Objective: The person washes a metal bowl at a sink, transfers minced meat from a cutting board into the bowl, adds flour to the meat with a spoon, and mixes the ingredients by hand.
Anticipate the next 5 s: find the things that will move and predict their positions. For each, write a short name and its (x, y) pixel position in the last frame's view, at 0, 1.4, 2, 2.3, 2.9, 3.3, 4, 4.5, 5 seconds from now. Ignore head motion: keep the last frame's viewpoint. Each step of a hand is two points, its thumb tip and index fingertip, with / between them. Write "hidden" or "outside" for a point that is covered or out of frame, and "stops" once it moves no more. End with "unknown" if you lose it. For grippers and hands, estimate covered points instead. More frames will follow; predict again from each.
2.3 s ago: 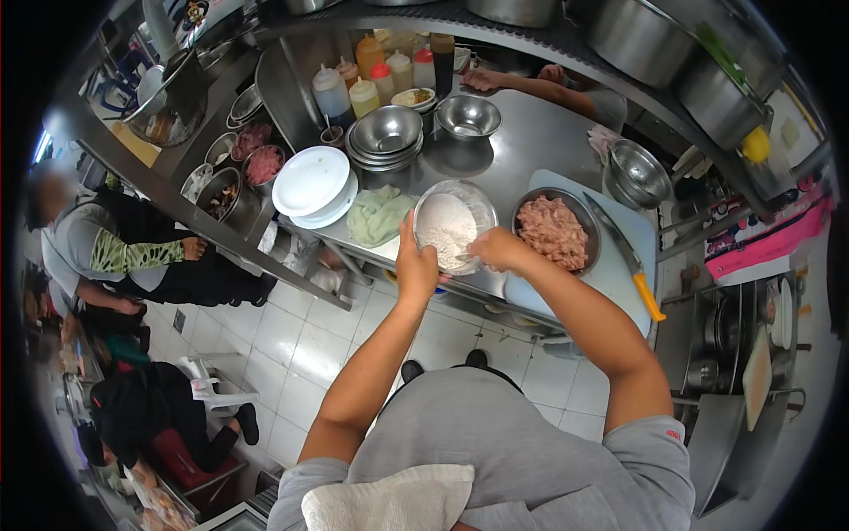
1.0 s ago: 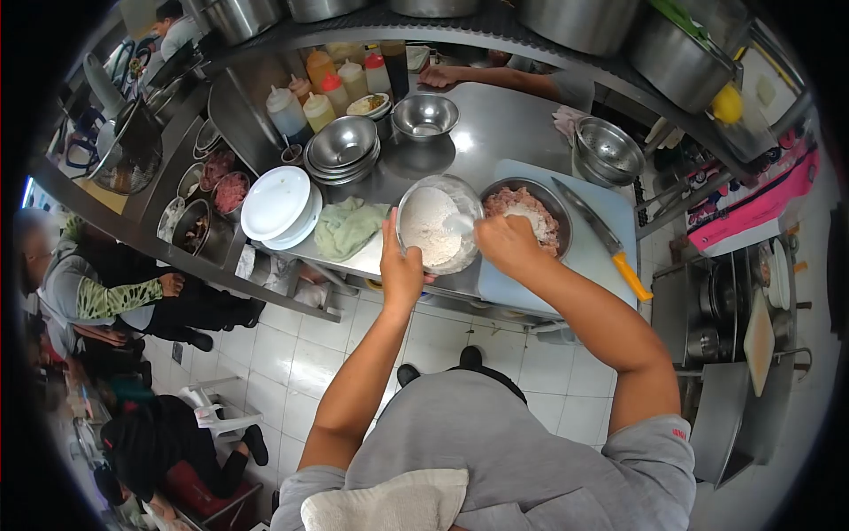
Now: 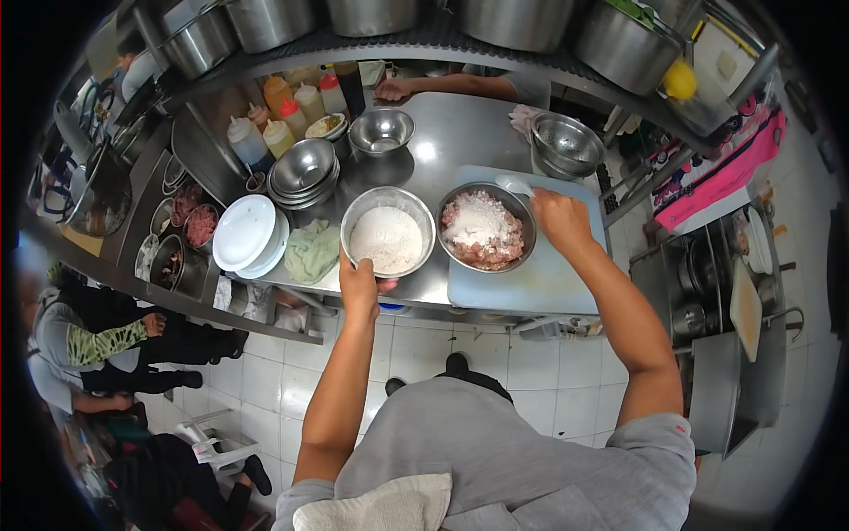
round flour container: (387, 232) (387, 208) (392, 218) (389, 219) (389, 219) (389, 219) (389, 219) hidden hidden
white spoon: (516, 186) (497, 198) (402, 206) (400, 218) (400, 218) (400, 218) hidden hidden hidden
steel mixing bowl: (487, 228) (487, 228) (487, 228) (487, 228) (488, 231) (514, 251) (649, 408) (708, 381) (742, 338)
minced meat mixture: (483, 230) (483, 230) (483, 230) (483, 230) (485, 231) (525, 251) (668, 410) (723, 374) (756, 331)
left hand: (369, 261)/(352, 231) (378, 226)/(366, 206) (381, 237)/(371, 220) (385, 265)/(372, 252) (469, 251)/(461, 234) (482, 247)/(489, 243) (651, 379)/(654, 365) (703, 366)/(701, 362) (737, 327)/(735, 325)
right hand: (532, 201)/(540, 200) (528, 203)/(526, 208) (439, 186)/(447, 179) (489, 257)/(460, 201) (487, 231)/(475, 201) (506, 265)/(518, 224) (674, 401)/(662, 386) (716, 375)/(727, 371) (745, 345)/(753, 335)

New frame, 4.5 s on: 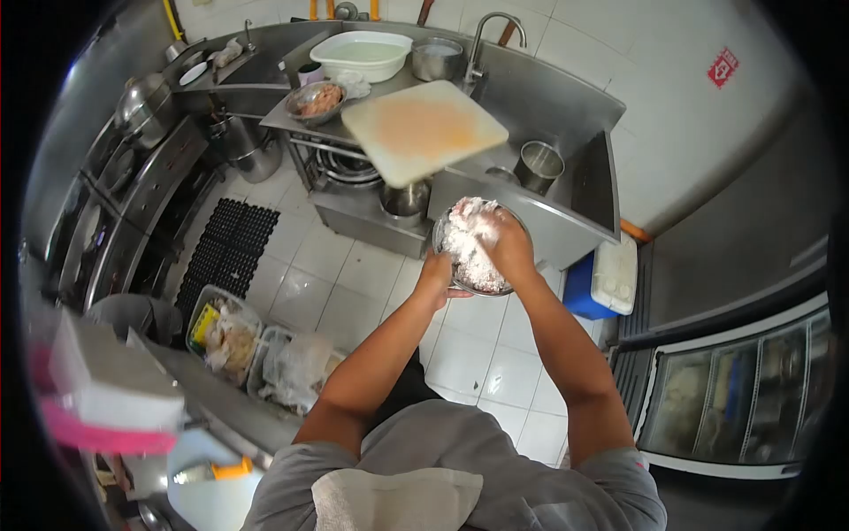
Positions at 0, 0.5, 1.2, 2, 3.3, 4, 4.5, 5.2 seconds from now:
steel mixing bowl: (482, 248) (455, 135) (473, 103) (473, 111) (475, 111) (465, 114) (460, 112) (458, 115)
minced meat mixture: (474, 246) (449, 113) (485, 77) (487, 84) (477, 94) (464, 95) (467, 77) (459, 107)
left hand: (452, 251)/(448, 241) (435, 143)/(433, 141) (456, 115)/(445, 112) (456, 126)/(438, 117) (455, 125)/(442, 117) (448, 128)/(437, 121) (438, 121)/(421, 110) (429, 131)/(415, 119)
right hand: (478, 233)/(482, 209) (466, 142)/(462, 118) (472, 90)/(468, 80) (480, 107)/(470, 96) (475, 128)/(467, 129) (452, 110)/(441, 105) (465, 122)/(437, 107) (442, 125)/(432, 116)

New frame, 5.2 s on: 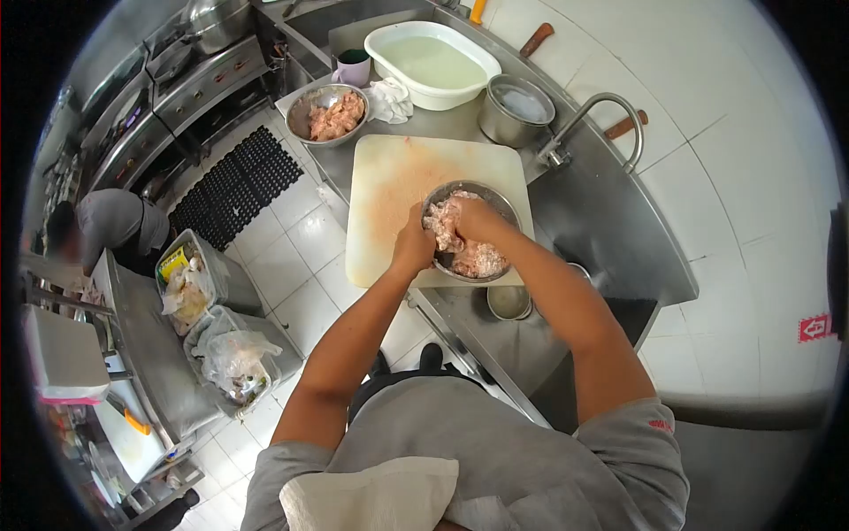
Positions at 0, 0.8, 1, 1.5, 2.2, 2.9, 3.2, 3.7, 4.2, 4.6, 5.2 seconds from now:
minced meat mixture: (464, 236) (457, 228) (457, 228) (469, 238) (468, 238) (463, 240) (468, 240) (461, 243) (446, 222) (474, 227) (457, 226)
left hand: (425, 230)/(421, 201) (430, 226)/(423, 202) (429, 228)/(422, 206) (426, 231)/(414, 209) (425, 236)/(419, 204) (425, 232)/(407, 212) (421, 237)/(414, 211) (420, 217)/(433, 197) (437, 249)/(416, 222) (428, 233)/(418, 210) (427, 240)/(413, 216)
right hand: (453, 224)/(449, 202) (476, 256)/(460, 209) (467, 232)/(461, 203) (481, 225)/(481, 195) (455, 247)/(430, 225) (476, 249)/(471, 220) (464, 211)/(461, 197) (466, 283)/(466, 273) (446, 241)/(455, 244) (488, 226)/(498, 200) (475, 230)/(469, 217)

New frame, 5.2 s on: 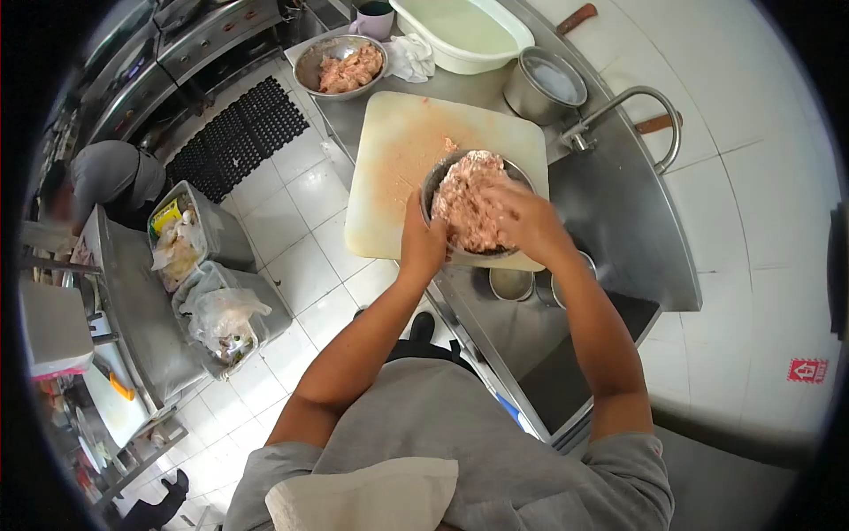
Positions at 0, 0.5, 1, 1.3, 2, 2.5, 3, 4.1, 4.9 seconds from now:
steel mixing bowl: (478, 204) (482, 207) (473, 198) (469, 196) (466, 206) (469, 207) (464, 203) (457, 195) (462, 197)
minced meat mixture: (475, 202) (476, 219) (465, 202) (466, 199) (461, 206) (461, 208) (460, 203) (445, 201) (456, 229)
left hand: (439, 212)/(426, 184) (434, 194)/(435, 176) (444, 212)/(431, 189) (446, 220)/(426, 195) (421, 209)/(409, 175) (424, 188)/(429, 171) (438, 218)/(416, 191) (430, 215)/(396, 192) (421, 205)/(424, 199)
right hand: (494, 209)/(489, 193) (452, 201)/(441, 189) (458, 187)/(449, 197) (554, 213)/(558, 205) (449, 153)/(444, 157) (471, 225)/(464, 216) (493, 170)/(490, 167) (448, 188)/(435, 185) (468, 253)/(451, 230)

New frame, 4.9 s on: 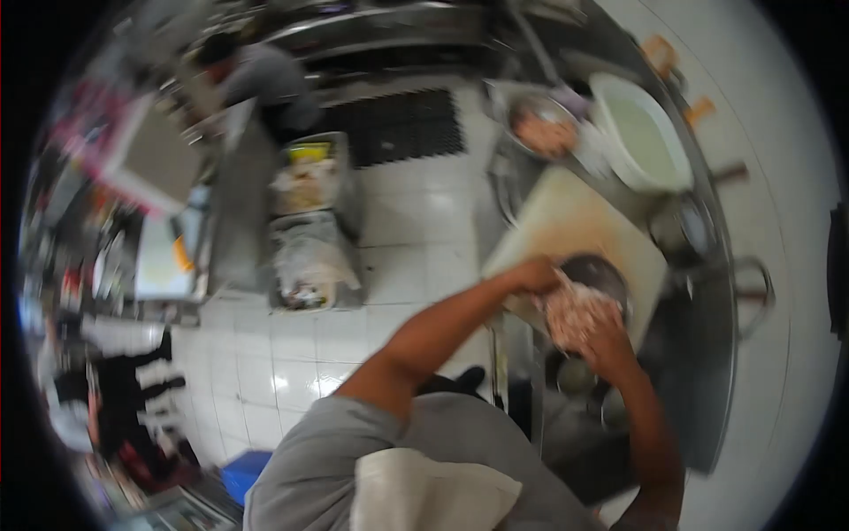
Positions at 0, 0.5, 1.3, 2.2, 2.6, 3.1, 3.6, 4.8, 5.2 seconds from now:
steel mixing bowl: (590, 292) (589, 297) (584, 304) (576, 310) (578, 311) (578, 310) (577, 298) (580, 315) (580, 305)
minced meat mixture: (578, 316) (583, 287) (584, 305) (574, 313) (571, 312) (577, 317) (574, 304) (609, 298) (592, 315)
left hand: (556, 282)/(559, 278) (565, 302)/(555, 279) (562, 276)/(572, 261) (545, 313)/(544, 274) (543, 299)/(543, 271) (548, 279)/(563, 271) (547, 278)/(557, 254) (553, 292)/(566, 261) (548, 292)/(560, 260)
right hand: (578, 340)/(575, 315) (574, 308)/(573, 302) (572, 334)/(570, 315) (614, 242)/(614, 239) (596, 266)/(592, 272) (567, 347)/(568, 333) (578, 319)/(573, 304) (667, 281)/(640, 265) (630, 283)/(613, 289)

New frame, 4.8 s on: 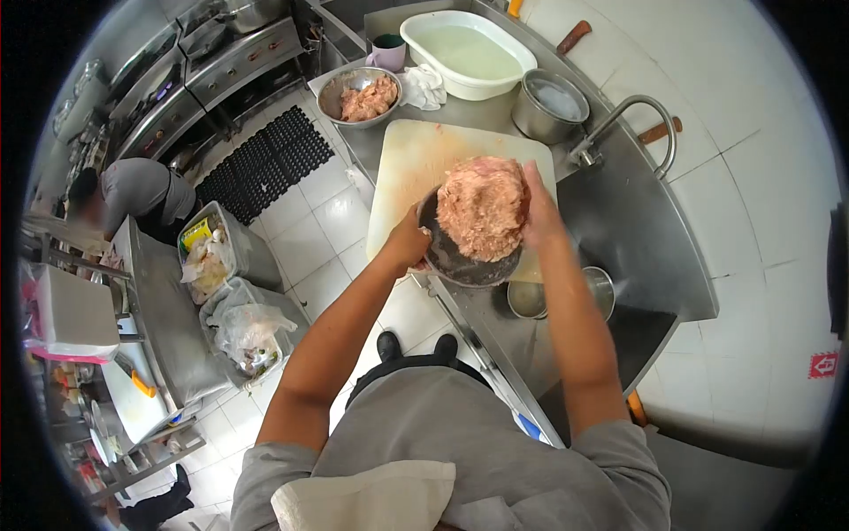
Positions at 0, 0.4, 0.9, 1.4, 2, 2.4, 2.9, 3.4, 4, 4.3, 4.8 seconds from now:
steel mixing bowl: (470, 239) (467, 231) (493, 234) (465, 219) (467, 205) (461, 198) (465, 211) (468, 221) (463, 215) (467, 220) (476, 219)
minced meat mixture: (482, 208) (469, 233) (485, 235) (583, 238) (506, 214) (454, 201) (464, 209) (466, 228) (461, 215) (465, 218) (475, 221)
left hand: (429, 233)/(429, 199) (428, 236)/(424, 202) (460, 252)/(453, 197) (426, 222)/(415, 187) (429, 206)/(416, 179) (423, 205)/(407, 182) (424, 217)/(420, 188) (431, 220)/(431, 198) (432, 223)/(419, 201) (456, 246)/(430, 233) (440, 219)/(435, 194)
right hand: (530, 159)/(497, 161) (487, 183)/(479, 198) (514, 208)/(477, 201) (620, 239)/(600, 209) (666, 203)/(656, 185) (517, 205)/(522, 178) (473, 169)/(479, 160) (458, 235)/(454, 227) (451, 231)/(466, 234) (469, 215)/(479, 201) (490, 177)/(476, 193)

